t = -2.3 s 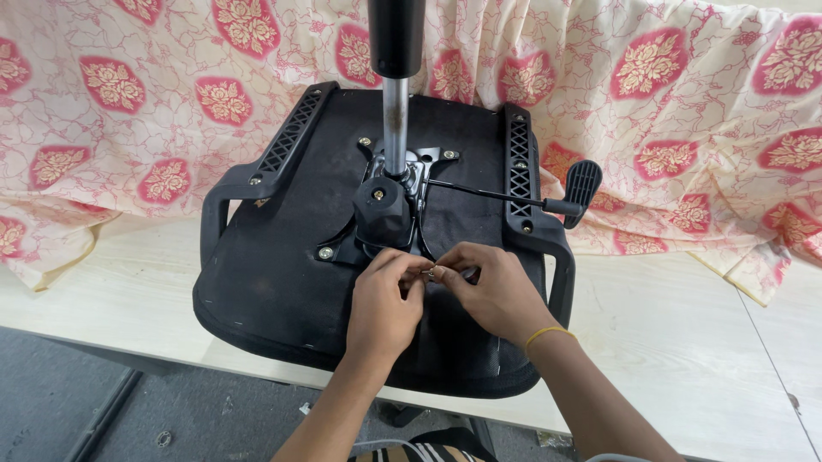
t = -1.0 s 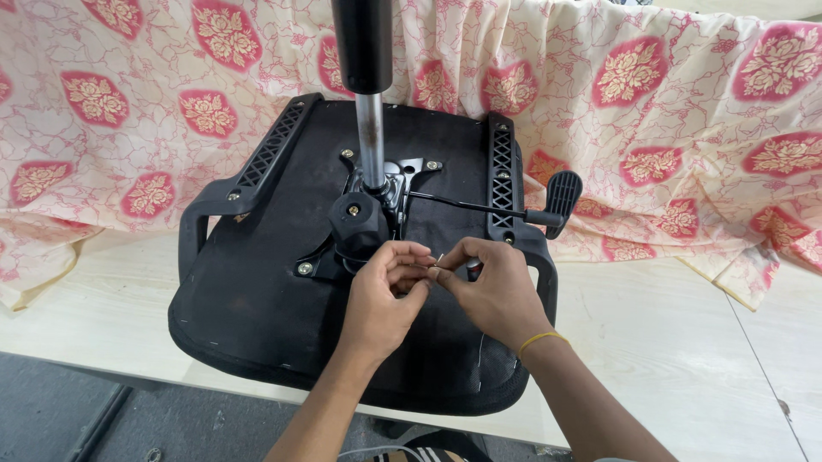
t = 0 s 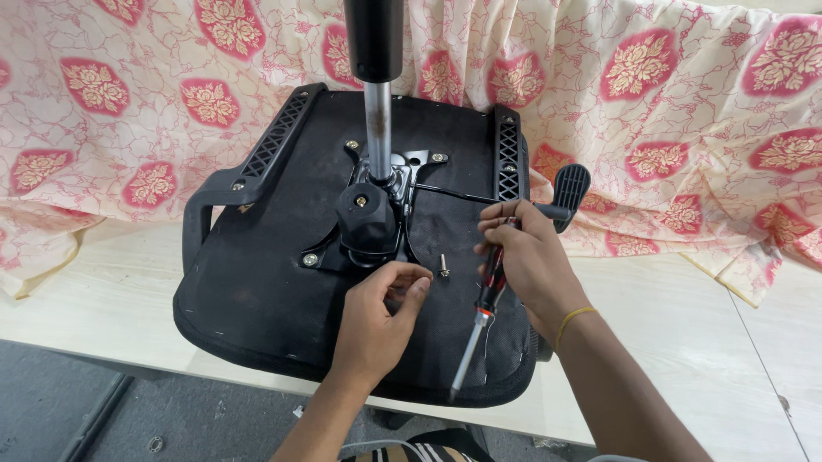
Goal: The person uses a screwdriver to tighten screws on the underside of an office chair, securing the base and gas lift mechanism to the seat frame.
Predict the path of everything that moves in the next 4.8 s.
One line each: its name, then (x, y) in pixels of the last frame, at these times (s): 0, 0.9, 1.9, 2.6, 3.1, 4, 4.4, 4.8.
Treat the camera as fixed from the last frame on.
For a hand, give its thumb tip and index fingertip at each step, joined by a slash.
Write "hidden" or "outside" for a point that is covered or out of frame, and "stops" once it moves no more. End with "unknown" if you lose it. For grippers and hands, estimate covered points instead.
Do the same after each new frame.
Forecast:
red and black screwdriver: (487, 298) (413, 268) (350, 314) (301, 388) (277, 322) (297, 214) stops
left hand: (430, 280)/(431, 278) (390, 324)/(390, 310) (364, 354)/(369, 338) (329, 413)/(336, 398) (311, 358)/(311, 339) (323, 287)/(325, 266) (331, 278)/(332, 271) (331, 283)/(335, 272)
right hand: (496, 226)/(485, 218) (420, 217)/(409, 221) (361, 264)/(355, 236) (308, 358)/(327, 281) (283, 287)/(296, 245) (302, 190)/(315, 159) (301, 193)/(311, 157) (298, 176)/(310, 155)

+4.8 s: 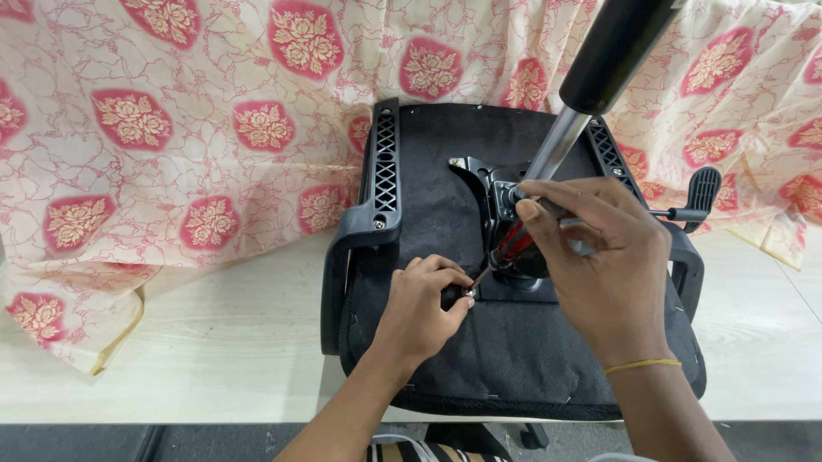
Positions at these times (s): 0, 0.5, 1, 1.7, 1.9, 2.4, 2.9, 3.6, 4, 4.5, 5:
red and black screwdriver: (511, 245) (503, 242) (486, 248) (499, 240) (497, 235) (506, 235) stops
left hand: (470, 301)/(469, 290) (472, 299)/(470, 290) (471, 302)/(473, 286) (499, 258)/(514, 206) (510, 255)/(496, 211) (504, 246)/(508, 206) (519, 251)/(501, 222) (528, 242)/(518, 195) (525, 252)/(511, 200) (539, 252)/(513, 202) (519, 253)/(522, 215)
right hand: (522, 208)/(529, 185) (505, 212)/(537, 196) (498, 235)/(492, 201) (512, 223)/(510, 185) (527, 217)/(514, 180) (521, 218)/(518, 184) (516, 217)/(511, 180) (520, 213)/(522, 175) (519, 213)/(523, 177) (517, 212)/(519, 181) (533, 217)/(523, 180)

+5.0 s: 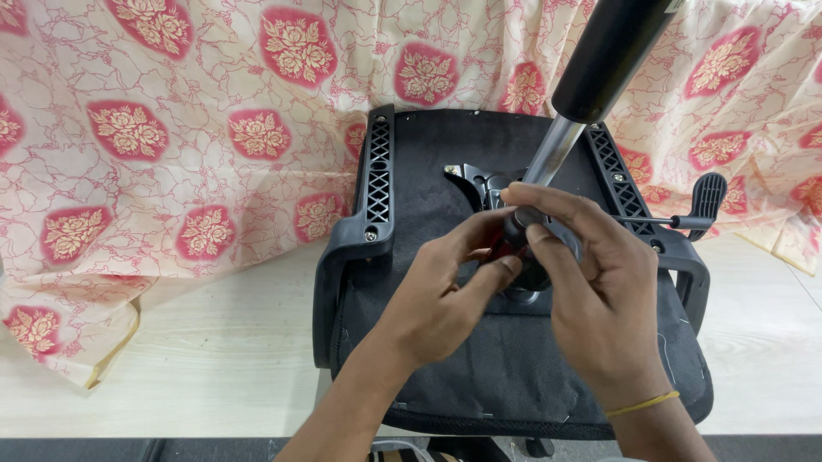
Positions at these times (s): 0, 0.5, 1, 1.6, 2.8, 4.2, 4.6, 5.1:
red and black screwdriver: (501, 248) (500, 255) (500, 271) (486, 267) (496, 255) (487, 241) (484, 239) (484, 250)
left hand: (514, 265)/(518, 225) (526, 272)/(520, 233) (523, 284)/(510, 238) (521, 278)/(488, 242) (494, 272)/(491, 231) (510, 255)/(505, 213) (509, 253)/(490, 220) (503, 265)/(482, 225)
right hand: (528, 228)/(518, 190) (522, 237)/(508, 202) (510, 259)/(505, 225) (483, 255)/(489, 220) (515, 242)/(511, 199) (514, 221)/(496, 185) (506, 226)/(493, 183) (492, 226)/(491, 190)

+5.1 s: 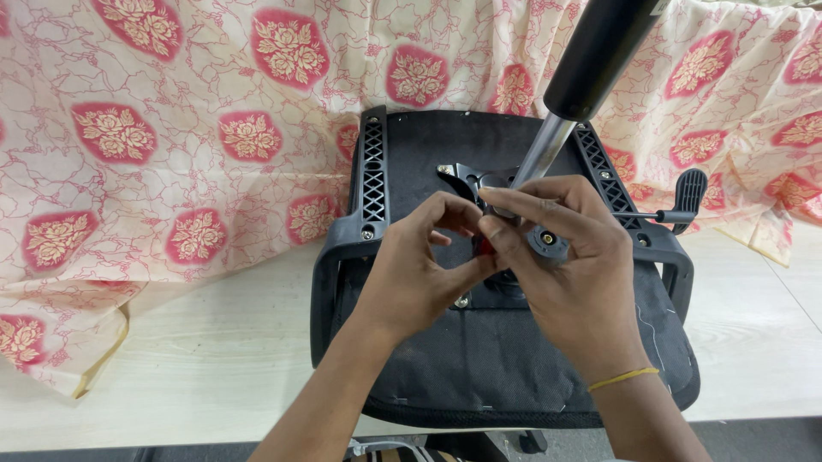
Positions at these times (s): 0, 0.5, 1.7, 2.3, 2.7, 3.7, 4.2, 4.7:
red and black screwdriver: (484, 246) (499, 235) (490, 246) (488, 251) (484, 253) (488, 243) stops
left hand: (502, 260)/(480, 223) (513, 247)/(508, 198) (516, 256)/(512, 216) (510, 262)/(490, 223) (506, 259)/(480, 218) (504, 246)/(494, 208) (509, 256)/(486, 216) (504, 259)/(502, 210)
right hand: (493, 223)/(491, 188) (521, 214)/(507, 180) (511, 230)/(509, 188) (495, 232)/(497, 197) (488, 234)/(496, 198) (496, 228)/(505, 189) (486, 236)/(495, 188) (505, 220)/(501, 183)

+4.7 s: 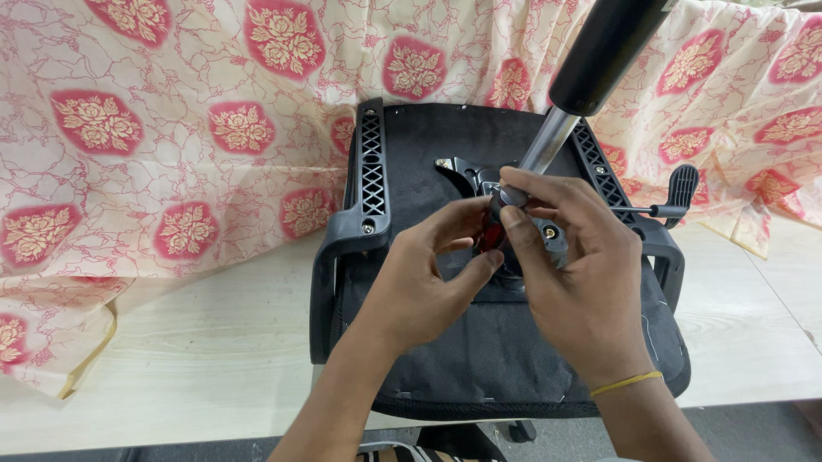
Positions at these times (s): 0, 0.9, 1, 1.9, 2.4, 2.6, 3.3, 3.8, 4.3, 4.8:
red and black screwdriver: (491, 236) (492, 242) (491, 244) (500, 239) (497, 235) (500, 235) (498, 226) (499, 225) (503, 225) (485, 226)
left hand: (506, 254)/(503, 205) (513, 258)/(495, 222) (510, 252)/(495, 209) (520, 257)/(504, 207) (517, 254)/(517, 213) (519, 256)/(500, 222) (511, 245)/(499, 209) (509, 240)/(509, 197) (518, 251)/(508, 216) (507, 248)/(494, 223)
right hand: (508, 215)/(505, 177) (521, 231)/(511, 194) (503, 234)/(500, 195) (511, 220)/(513, 182) (523, 217)/(510, 173) (534, 217)/(513, 177) (522, 202)/(511, 169) (531, 206)/(520, 169) (529, 208)/(520, 171) (506, 217)/(499, 172)

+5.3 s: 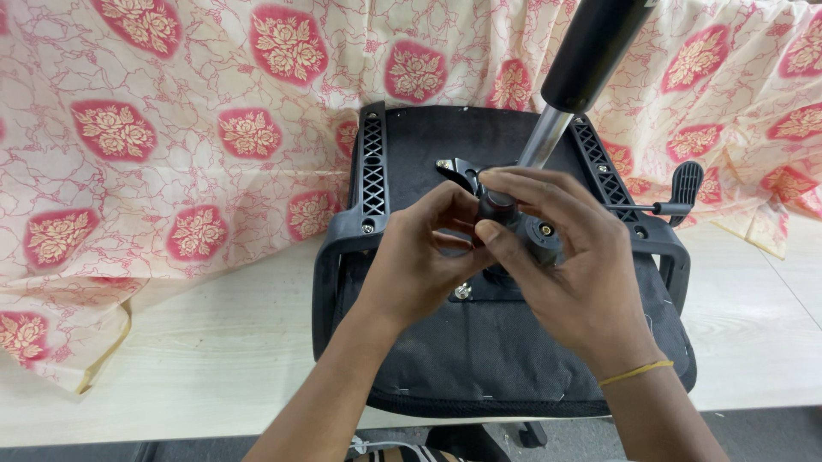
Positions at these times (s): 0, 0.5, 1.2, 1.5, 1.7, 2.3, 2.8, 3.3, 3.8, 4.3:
red and black screwdriver: (483, 231) (493, 231) (499, 224) (489, 230) (492, 227) (518, 228) (536, 240) (536, 248) (544, 251) (498, 269)
silver screw: (462, 291) (462, 291) (462, 291) (462, 291) (462, 291) (463, 285) (462, 289) (463, 287) (455, 264) (462, 261)
left hand: (505, 248)/(487, 221) (508, 253)/(487, 221) (500, 247)/(500, 214) (503, 256)/(491, 221) (501, 253)/(500, 220) (459, 296)/(461, 271) (464, 297)/(464, 284) (465, 288)/(457, 285) (464, 265)/(463, 257) (459, 274)/(469, 251)
right hand: (491, 224)/(494, 175) (504, 215)/(506, 177) (525, 204)/(521, 153) (503, 213)/(502, 164) (513, 213)/(505, 155) (538, 210)/(555, 149) (555, 217)/(569, 162) (555, 226)/(569, 173) (502, 242)/(518, 243) (456, 272)/(468, 265)

